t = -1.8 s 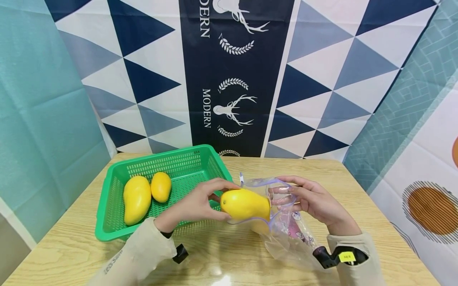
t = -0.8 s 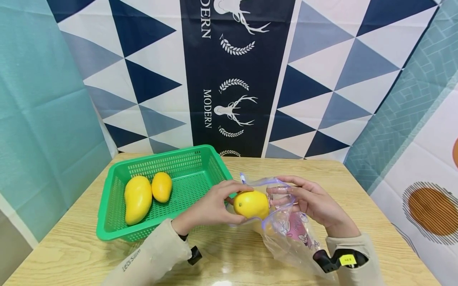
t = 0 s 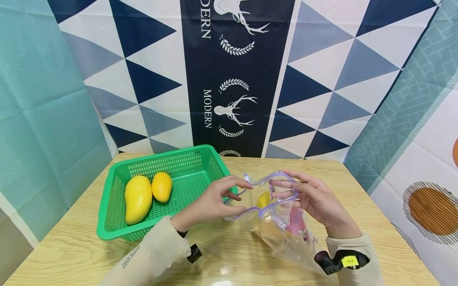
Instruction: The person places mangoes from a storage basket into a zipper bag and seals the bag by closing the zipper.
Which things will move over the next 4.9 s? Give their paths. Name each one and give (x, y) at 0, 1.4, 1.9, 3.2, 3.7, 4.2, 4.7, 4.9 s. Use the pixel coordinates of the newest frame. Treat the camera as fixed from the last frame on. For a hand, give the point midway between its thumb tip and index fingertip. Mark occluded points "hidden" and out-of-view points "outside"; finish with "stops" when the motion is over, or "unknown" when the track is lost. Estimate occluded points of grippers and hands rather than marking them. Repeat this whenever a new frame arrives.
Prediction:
left hand: (257, 199) (232, 175) (222, 168) (193, 157) (184, 159) (179, 169) (174, 180) (174, 184)

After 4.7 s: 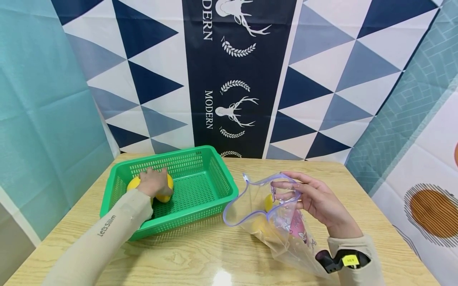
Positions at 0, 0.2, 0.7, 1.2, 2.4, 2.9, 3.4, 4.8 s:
orange-yellow mango: (164, 187) (164, 187) (166, 186) (176, 184) (183, 182) (186, 183) (189, 186) (191, 170)
left hand: (175, 181) (175, 184) (177, 186) (184, 185) (188, 182) (191, 182) (195, 185) (194, 168)

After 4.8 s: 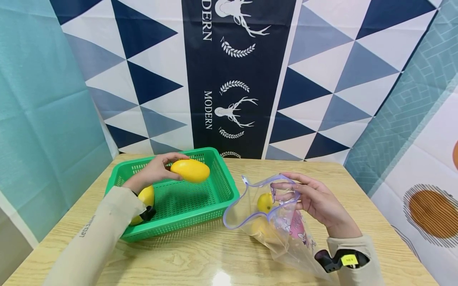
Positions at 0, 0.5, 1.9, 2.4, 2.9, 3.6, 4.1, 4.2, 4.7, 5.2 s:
orange-yellow mango: (190, 171) (191, 166) (211, 175) (219, 184) (232, 200) (246, 208) (250, 211) (251, 211) (254, 216) (264, 239)
left hand: (193, 169) (193, 164) (211, 172) (219, 182) (233, 196) (248, 205) (256, 214) (257, 215) (266, 223) (269, 219)

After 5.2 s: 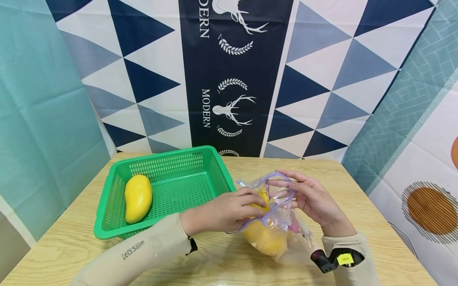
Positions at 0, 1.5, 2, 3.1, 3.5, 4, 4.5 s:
left hand: (267, 216) (214, 189) (199, 174) (164, 167) (159, 173) (160, 178) (165, 179)

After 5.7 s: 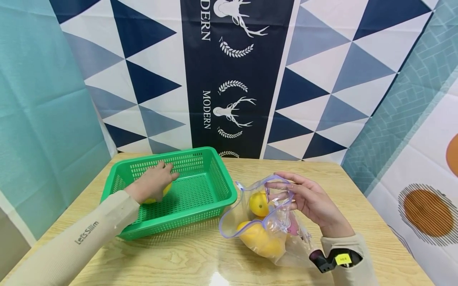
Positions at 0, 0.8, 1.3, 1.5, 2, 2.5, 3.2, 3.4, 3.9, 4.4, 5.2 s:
large yellow mango: (157, 191) (167, 184) (170, 181) (173, 175) (179, 172) (183, 167) (188, 163) (191, 164) (203, 175) (214, 190) (230, 202)
left hand: (178, 186) (183, 184) (177, 180) (178, 174) (180, 168) (181, 164) (182, 158) (185, 160) (193, 171) (202, 182) (219, 194)

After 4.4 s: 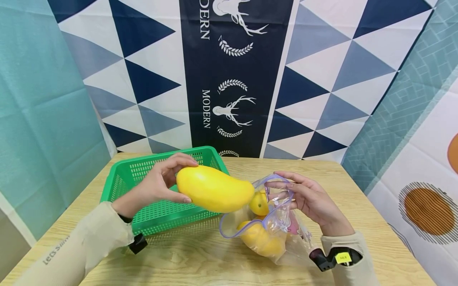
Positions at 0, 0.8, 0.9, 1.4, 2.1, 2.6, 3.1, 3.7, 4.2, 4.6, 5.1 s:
small yellow mango: (260, 203) (260, 203) (260, 203) (260, 203) hidden hidden hidden hidden hidden hidden (261, 193)
large yellow mango: (214, 189) (230, 201) (230, 202) (239, 207) (246, 208) (253, 208) (252, 211) (252, 213) (252, 213) (257, 212) (269, 206)
left hand: (202, 181) (219, 194) (222, 195) (236, 204) (251, 206) (257, 208) (249, 199) (238, 200) (239, 207) (242, 198) (248, 185)
right hand: (289, 180) (289, 180) (288, 180) (288, 181) (287, 180) (288, 180) (289, 179) (289, 179) (290, 178) (296, 177) (306, 172)

